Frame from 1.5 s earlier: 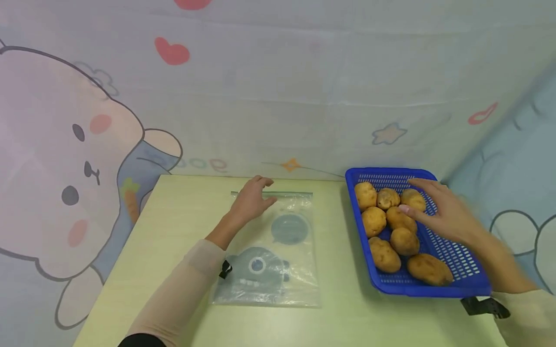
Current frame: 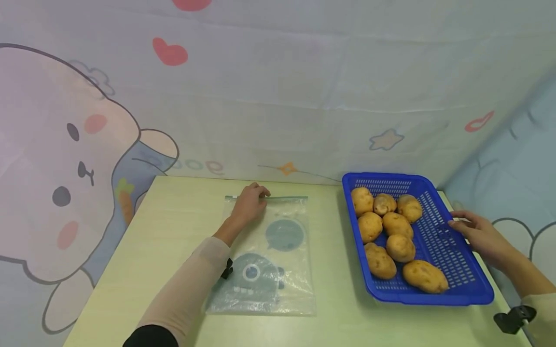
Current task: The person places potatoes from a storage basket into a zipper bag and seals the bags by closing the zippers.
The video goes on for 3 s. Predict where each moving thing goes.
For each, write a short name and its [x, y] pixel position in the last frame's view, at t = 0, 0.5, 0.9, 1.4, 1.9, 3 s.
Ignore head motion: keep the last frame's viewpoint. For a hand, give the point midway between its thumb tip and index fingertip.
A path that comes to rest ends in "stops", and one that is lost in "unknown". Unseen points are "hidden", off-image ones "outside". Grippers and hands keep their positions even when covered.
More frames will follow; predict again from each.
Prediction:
clear zipper bag with blue print: [264, 254] [263, 247] [281, 248] [319, 252] [324, 261] [327, 264]
left hand: [266, 197] [266, 194] [294, 190] [337, 208] [346, 220] [354, 223]
right hand: [435, 215] [435, 215] [434, 215] [434, 215] [436, 215] [363, 218]

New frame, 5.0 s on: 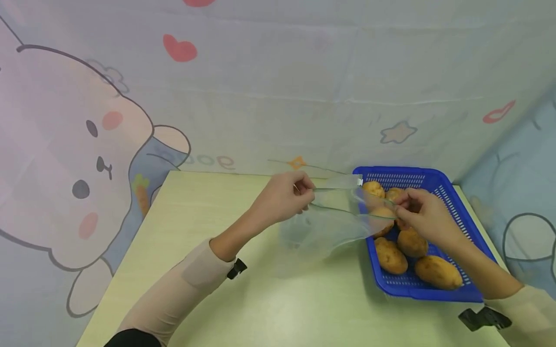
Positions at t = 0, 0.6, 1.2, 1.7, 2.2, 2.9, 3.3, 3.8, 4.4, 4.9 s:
clear zipper bag with blue print: [328, 227] [329, 236] [329, 236] [332, 239] stops
round potato: [413, 243] [413, 243] [413, 243] [413, 243] [413, 243] [407, 203] [368, 212] [323, 235] [314, 238] [313, 239]
oblong spotted potato: [391, 256] [391, 256] [391, 256] [391, 256] [391, 256] [391, 256] [391, 256] [391, 256] [396, 251] [391, 209]
left hand: [309, 193] [326, 202] [329, 201] [337, 210] [341, 211] [345, 210] [343, 209] [340, 206] stops
right hand: [383, 206] [378, 205] [378, 205] [382, 205] [392, 215] [399, 199] [364, 206] [382, 213] [383, 240] [385, 202]

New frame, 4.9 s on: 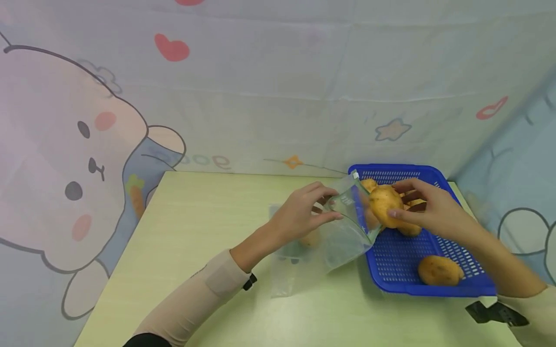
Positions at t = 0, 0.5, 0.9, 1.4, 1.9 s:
oblong spotted potato: [387, 206] [353, 210] [329, 236] stops
oval potato: [408, 224] [408, 224] [408, 224] [406, 220] [401, 195]
right hand: [381, 200] [349, 203] [383, 193] [395, 213] [393, 194]

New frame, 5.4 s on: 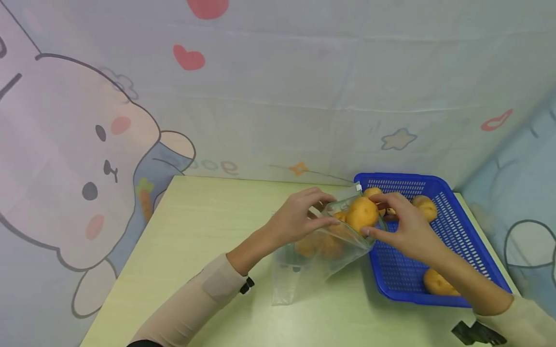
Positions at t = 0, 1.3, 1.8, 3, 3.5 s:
oblong spotted potato: [330, 247] [322, 251] [320, 252] stops
oval potato: [346, 228] [341, 238] [341, 238] [338, 240] [336, 239]
large long potato: [444, 282] [443, 280] [418, 237] [359, 217] [358, 222]
right hand: [360, 212] [423, 270] [404, 232] [352, 215] [355, 218]

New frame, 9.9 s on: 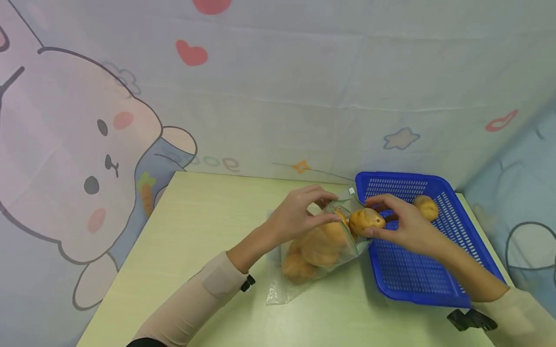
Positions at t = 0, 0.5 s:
right hand: [359, 214] [378, 197]

